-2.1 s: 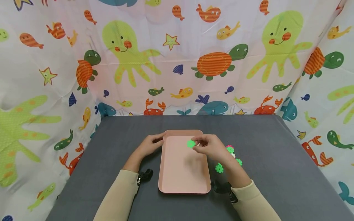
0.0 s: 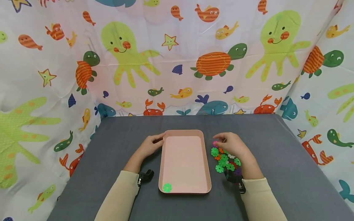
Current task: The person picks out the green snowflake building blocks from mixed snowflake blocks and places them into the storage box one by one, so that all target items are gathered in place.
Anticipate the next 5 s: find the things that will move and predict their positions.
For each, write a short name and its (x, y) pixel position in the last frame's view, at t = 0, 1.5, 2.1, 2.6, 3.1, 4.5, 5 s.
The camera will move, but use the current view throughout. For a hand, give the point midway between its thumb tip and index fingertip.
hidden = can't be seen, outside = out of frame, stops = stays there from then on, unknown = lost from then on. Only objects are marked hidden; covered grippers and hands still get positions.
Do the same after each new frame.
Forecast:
green snowflake block: (215, 152) (180, 153) (167, 177) stops
green snowflake block: hidden (212, 152) (212, 152) (212, 152) (212, 152) (170, 160) (167, 166)
right hand: (214, 141) (181, 153) (170, 176) (179, 158) (209, 145) (172, 157) (170, 164)

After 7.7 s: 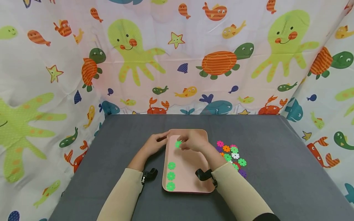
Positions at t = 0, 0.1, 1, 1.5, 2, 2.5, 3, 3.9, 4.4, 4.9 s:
green snowflake block: (179, 144) (175, 152) (172, 157) stops
green snowflake block: (234, 150) (234, 150) (234, 150) (234, 150) (238, 147) (206, 130) (177, 142) (172, 149) stops
right hand: (181, 143) (177, 149) (181, 146) (232, 143) (235, 146) (207, 129) (178, 141) (178, 141) (220, 142) (226, 155)

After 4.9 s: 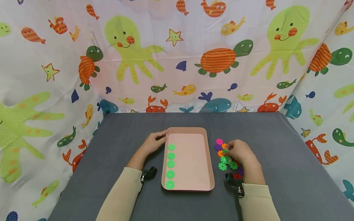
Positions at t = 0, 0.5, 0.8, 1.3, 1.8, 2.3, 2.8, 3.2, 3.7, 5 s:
green snowflake block: (226, 153) (202, 151) (182, 179) (181, 185) stops
green snowflake block: (225, 160) (225, 160) (225, 160) (225, 160) (225, 160) (224, 159) (205, 147) (181, 170) stops
right hand: (226, 153) (202, 150) (184, 175) (184, 180) (218, 154) (225, 158) (204, 147) (183, 169) (182, 172) (240, 156)

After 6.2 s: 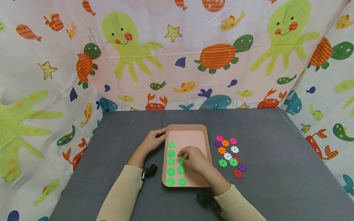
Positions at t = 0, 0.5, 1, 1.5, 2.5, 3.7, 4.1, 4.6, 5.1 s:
green snowflake block: (233, 162) (233, 162) (233, 162) (233, 162) (184, 147) (181, 152) stops
green snowflake block: (223, 163) (223, 163) (223, 163) (223, 163) (223, 163) (223, 163) (223, 162) (192, 138) (181, 145)
right hand: (182, 158) (181, 157) (216, 146) (234, 162) (188, 145) (217, 156) (222, 160) (194, 137) (184, 142)

